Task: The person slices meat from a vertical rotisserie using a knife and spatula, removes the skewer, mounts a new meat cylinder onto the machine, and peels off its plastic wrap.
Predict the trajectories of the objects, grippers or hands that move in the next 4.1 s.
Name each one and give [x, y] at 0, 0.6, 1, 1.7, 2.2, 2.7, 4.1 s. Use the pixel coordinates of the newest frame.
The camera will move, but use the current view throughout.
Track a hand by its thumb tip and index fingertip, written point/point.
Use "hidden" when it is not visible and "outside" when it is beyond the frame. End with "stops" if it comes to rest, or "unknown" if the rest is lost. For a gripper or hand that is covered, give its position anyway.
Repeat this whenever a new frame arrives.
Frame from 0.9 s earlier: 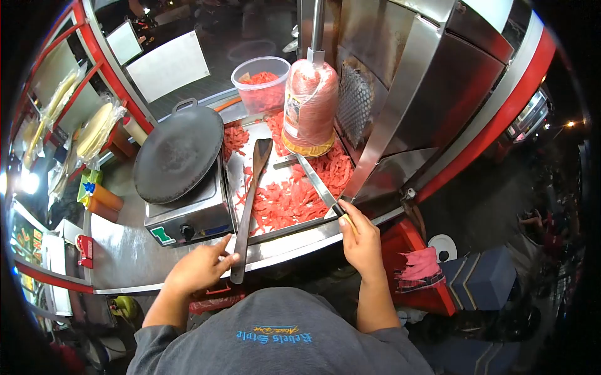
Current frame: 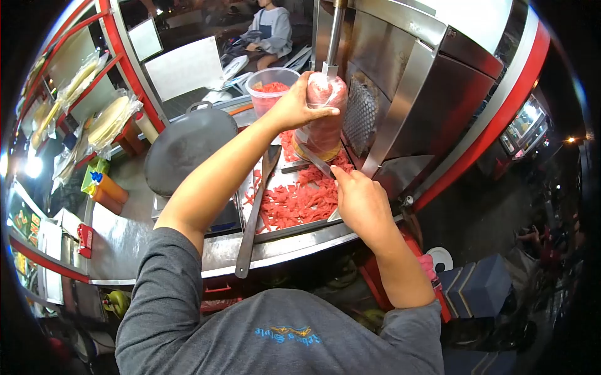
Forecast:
yellow-handled knife: [325, 169] [299, 151] [298, 163] [348, 256] [364, 246] [346, 219] hidden
left hand: [335, 115]/[312, 72] [336, 115]/[312, 72] [338, 114]/[311, 75] [296, 146]/[291, 142] [287, 129]/[285, 135] [305, 139]/[295, 139] [236, 205]/[247, 223]
right hand: [345, 186]/[340, 169] [318, 164]/[316, 160] [305, 178]/[300, 174] [368, 264]/[363, 260] [376, 258]/[372, 255] [342, 224]/[346, 222] [321, 130]/[318, 141]

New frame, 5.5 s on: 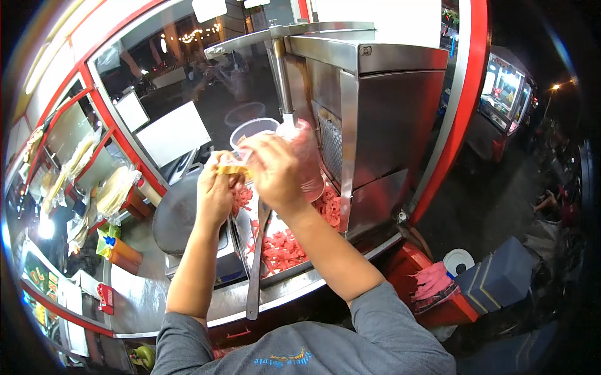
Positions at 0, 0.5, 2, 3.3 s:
pink meat cylinder: [302, 159] [291, 163] [225, 186] [276, 169]
clear plastic wrap with yellow strip: [237, 164] [171, 236] [137, 255] [152, 297]
left hand: [225, 160]/[235, 161] [117, 296]/[117, 283] [97, 254]/[104, 248] [83, 361]/[97, 370]
right hand: [251, 156]/[245, 148] [249, 236]/[248, 204] [253, 231]/[252, 201] [233, 213]/[235, 186]

